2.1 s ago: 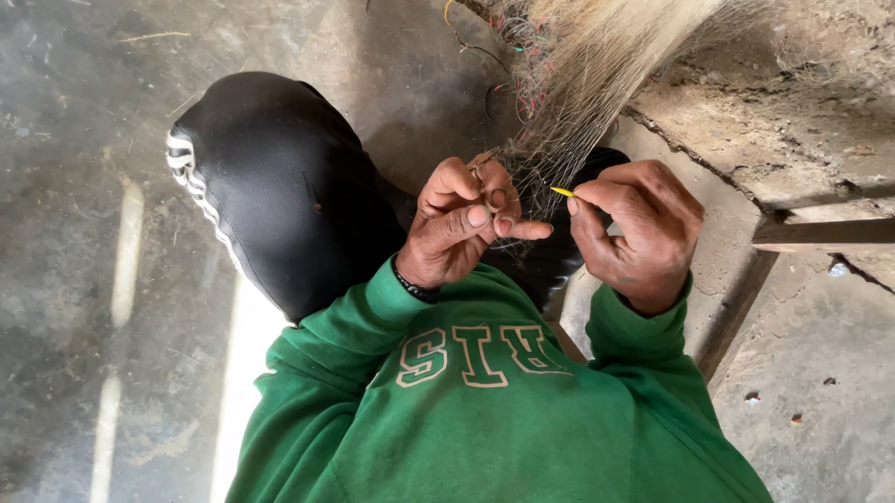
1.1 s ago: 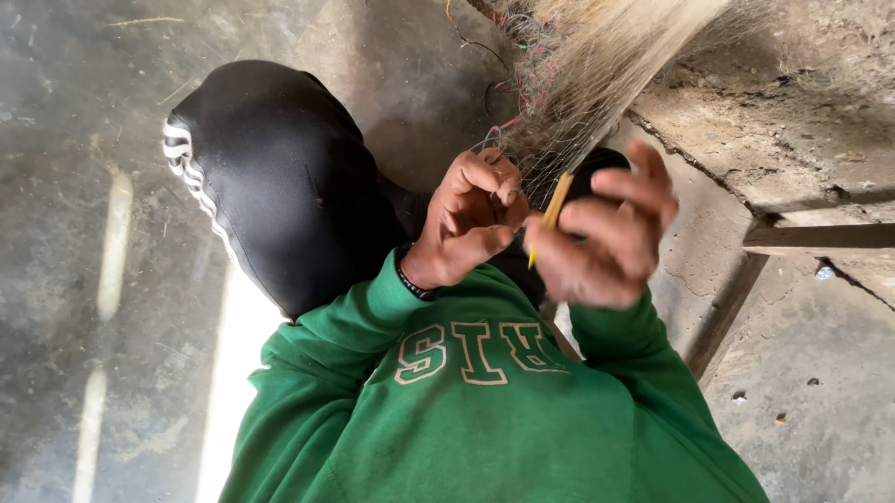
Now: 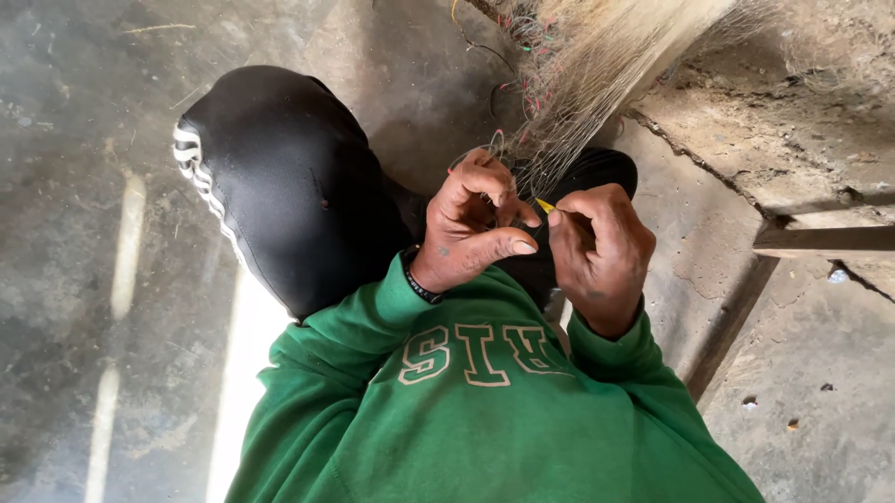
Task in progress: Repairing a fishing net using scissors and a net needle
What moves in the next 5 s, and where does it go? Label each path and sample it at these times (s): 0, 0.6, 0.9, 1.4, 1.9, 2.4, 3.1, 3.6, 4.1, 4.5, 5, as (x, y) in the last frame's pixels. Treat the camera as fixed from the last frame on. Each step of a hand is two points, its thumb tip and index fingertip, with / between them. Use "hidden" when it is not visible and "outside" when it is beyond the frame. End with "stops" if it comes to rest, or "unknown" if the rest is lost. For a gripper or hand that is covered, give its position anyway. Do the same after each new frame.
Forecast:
yellow net needle: (548, 208) (549, 223) (725, 423) (663, 472) (628, 335) (605, 243) (541, 199) (520, 200) (583, 223) (665, 335) (550, 253)
left hand: (529, 240)/(507, 195) (507, 187)/(512, 192) (520, 201)/(505, 201) (539, 190)/(517, 192) (531, 183)/(520, 184) (494, 190)/(486, 154) (495, 191)/(492, 179) (483, 161)/(504, 184) (498, 185)/(495, 174) (515, 195)/(501, 182) (486, 155)/(493, 159)
right hand: (557, 203)/(559, 209) (533, 218)/(537, 205) (712, 433)/(703, 434) (651, 469)/outside outside (600, 246)/(601, 231) (539, 195)/(547, 194) (512, 199)/(508, 193) (558, 223)/(561, 191) (612, 344)/(595, 338) (549, 261)/(531, 215)

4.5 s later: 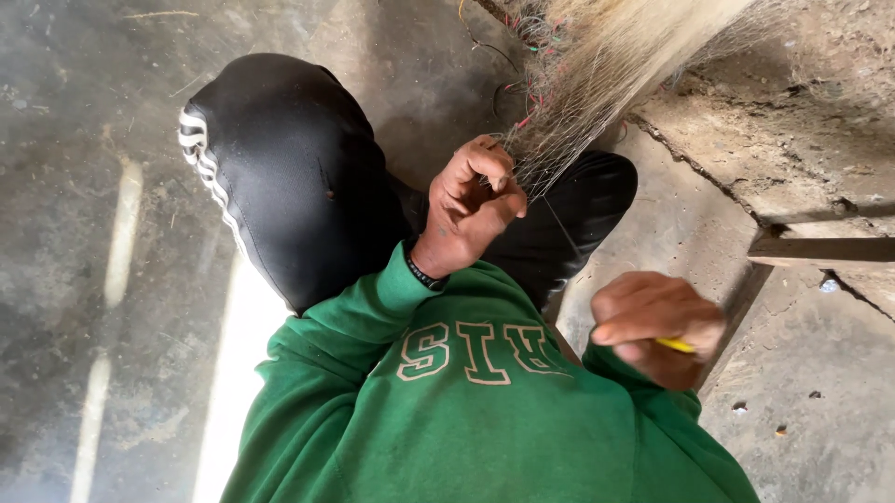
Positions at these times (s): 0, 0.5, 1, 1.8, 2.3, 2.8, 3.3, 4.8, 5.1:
yellow net needle: (668, 342) (554, 257) (549, 186) (541, 181) (546, 191) (552, 191) (531, 172) (523, 278) (570, 244)
pale fishing net with rings: (597, 80) (590, 76) (588, 76) (582, 77) (581, 78) (589, 77) (582, 73) stops
left hand: (520, 197)/(506, 185) (492, 156)/(499, 160) (508, 168)/(500, 159) (501, 162)/(510, 166) (490, 142)/(509, 161) (477, 143)/(513, 160) (468, 147)/(508, 160) (507, 173)/(511, 174) (507, 174)/(503, 171)
right hand: (614, 349)/(598, 343) (553, 265)/(536, 218) (555, 186)/(542, 153) (538, 182)/(530, 152) (530, 222)/(534, 225) (559, 205)/(571, 168) (543, 177)/(548, 147) (519, 276)/(509, 258) (577, 231)/(587, 222)

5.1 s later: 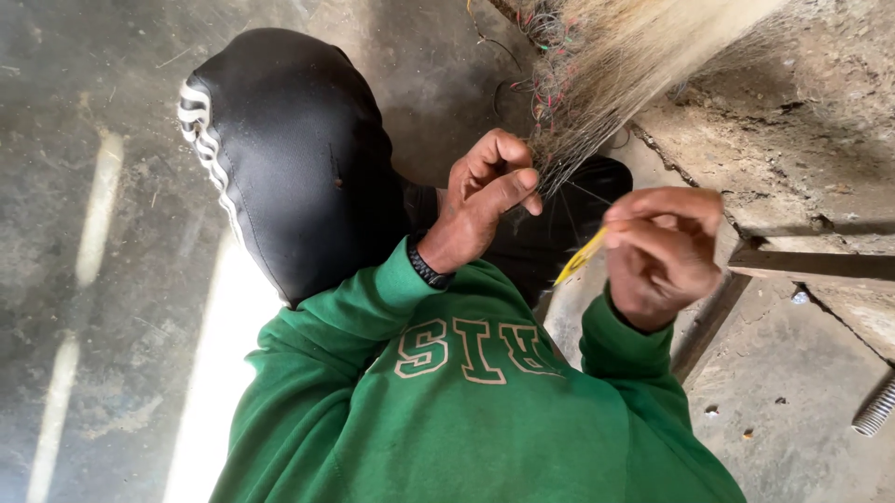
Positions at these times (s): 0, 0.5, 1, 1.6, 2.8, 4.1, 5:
yellow net needle: (590, 247) (603, 279) (687, 251) (527, 346) (508, 332) (546, 368) (478, 183)
pale fishing net with rings: (610, 75) (611, 82) (612, 82) (625, 78) (629, 72) (626, 76) (649, 66)
left hand: (529, 174)/(524, 170) (522, 175)/(519, 171) (516, 165)/(509, 166) (540, 203)/(523, 187) (610, 189)/(604, 188) (591, 203)/(588, 196) (469, 165)/(523, 183)
right hand: (599, 235)/(609, 226) (567, 285)/(567, 277) (673, 238)/(661, 216) (516, 342)/(480, 325) (489, 290)/(478, 276) (565, 403)/(518, 350) (498, 215)/(500, 210)

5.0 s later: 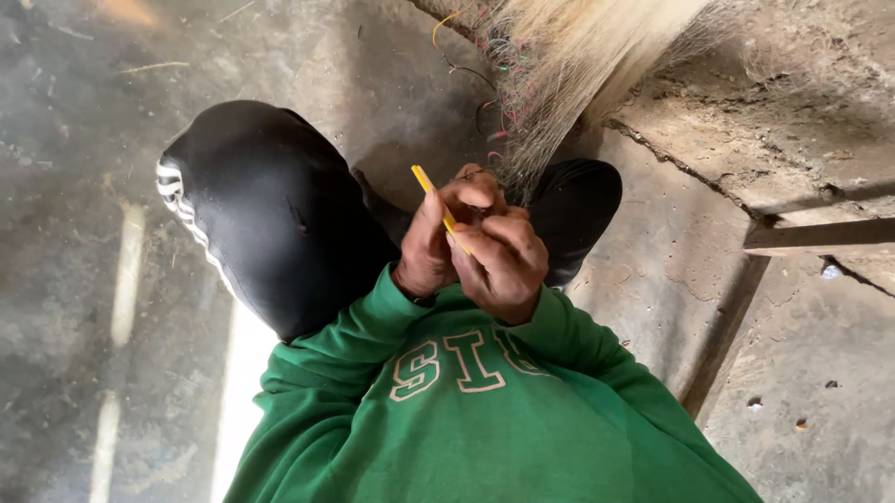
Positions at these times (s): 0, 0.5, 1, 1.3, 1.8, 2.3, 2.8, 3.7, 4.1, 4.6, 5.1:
yellow net needle: (438, 204) (412, 193) (417, 191) (407, 188) (406, 185) (407, 188) (408, 190) (406, 190) (385, 167) (343, 154) (342, 158)
blue-handled scissors: hidden hidden hidden (477, 233) (567, 258) (532, 246) (531, 240) (526, 242) (539, 262) (484, 241) (479, 238)
pale fishing net with rings: (576, 75) (571, 53) (584, 49) (580, 43) (585, 42) (572, 46) (573, 49) (574, 52) (602, 55) (617, 64) (614, 64)
left hand: (430, 189)/(483, 198) (400, 165)/(442, 191) (404, 167)/(449, 189) (393, 165)/(437, 182) (389, 160)/(433, 181) (392, 163)/(435, 184) (394, 166)/(438, 184) (390, 164)/(438, 185) (364, 141)/(418, 152) (305, 127)/(363, 119) (302, 135)/(355, 121)
right hand: (457, 231)/(457, 226) (464, 245)/(468, 242) (466, 238)/(478, 244) (473, 240)/(479, 229) (606, 304)/(532, 274) (565, 282)/(509, 266) (562, 268)/(513, 258) (546, 271)/(511, 258) (540, 270)/(528, 255) (486, 249)/(485, 241) (474, 219)/(463, 207)

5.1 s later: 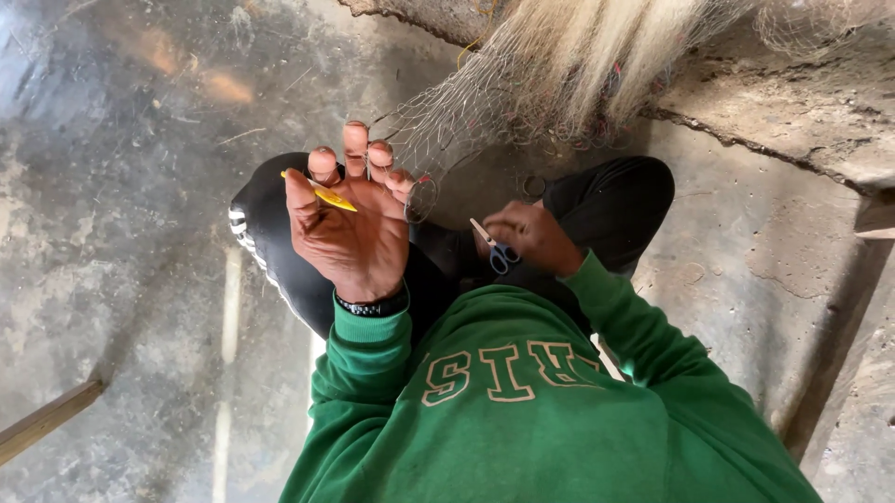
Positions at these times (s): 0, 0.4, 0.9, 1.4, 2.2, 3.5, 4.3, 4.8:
yellow net needle: (322, 193) (323, 189) (438, 204) (466, 176) (402, 211) (471, 230) (469, 218) (407, 225)
pale fishing net with rings: (552, 73) (559, 60) (588, 62) (575, 64) (570, 52) (588, 74) (575, 75) (569, 71)
left hand: (291, 179)/(323, 163) (296, 171)/(329, 158) (462, 193)/(472, 205) (489, 182)/(494, 197) (423, 182)/(436, 185) (495, 207)/(510, 233) (500, 187)/(534, 179) (436, 182)/(463, 183)
right hand: (491, 230)/(481, 219) (563, 126)/(517, 103) (536, 214)/(514, 147) (481, 243)/(478, 150) (633, 124)/(593, 76) (553, 198)/(555, 159) (510, 194)/(512, 153) (507, 184)/(502, 155)

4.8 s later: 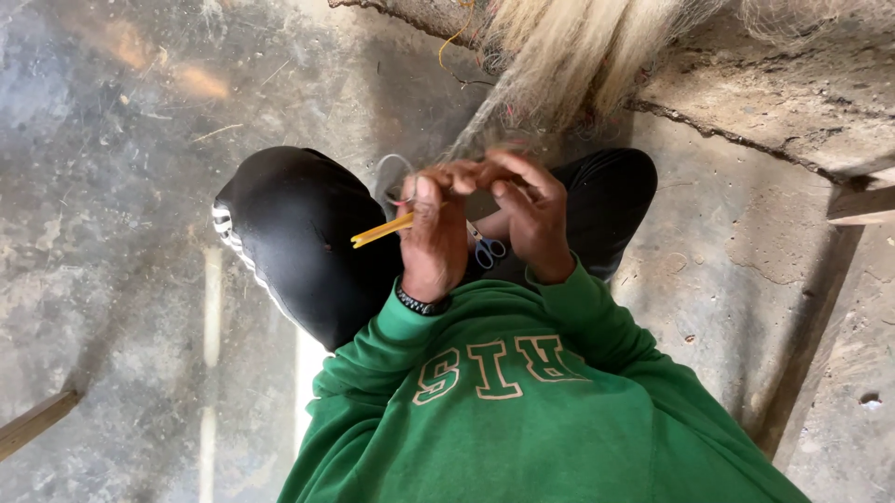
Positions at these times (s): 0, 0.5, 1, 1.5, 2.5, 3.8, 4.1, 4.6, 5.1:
yellow net needle: (394, 226) (351, 223) (363, 212) (440, 211) (390, 212) (399, 197) (401, 231) (403, 230) (467, 219)
pale fishing net with rings: (557, 67) (538, 77) (533, 89) (554, 79) (537, 85) (535, 78) (528, 79) stops
left hand: (423, 182)/(451, 183) (384, 188)/(409, 191) (388, 176)/(417, 177) (471, 200)/(494, 219) (422, 180)/(448, 175) (439, 162)/(460, 157) (446, 193)/(468, 188) (449, 200)/(468, 205) (489, 193)/(539, 236)
right hand: (495, 182)/(489, 153) (606, 162)/(580, 151) (631, 182)/(608, 180) (580, 209)/(555, 197) (568, 196)/(541, 196) (579, 202)/(557, 218) (542, 217)/(543, 205) (531, 229)/(551, 214) (531, 238)/(544, 228)

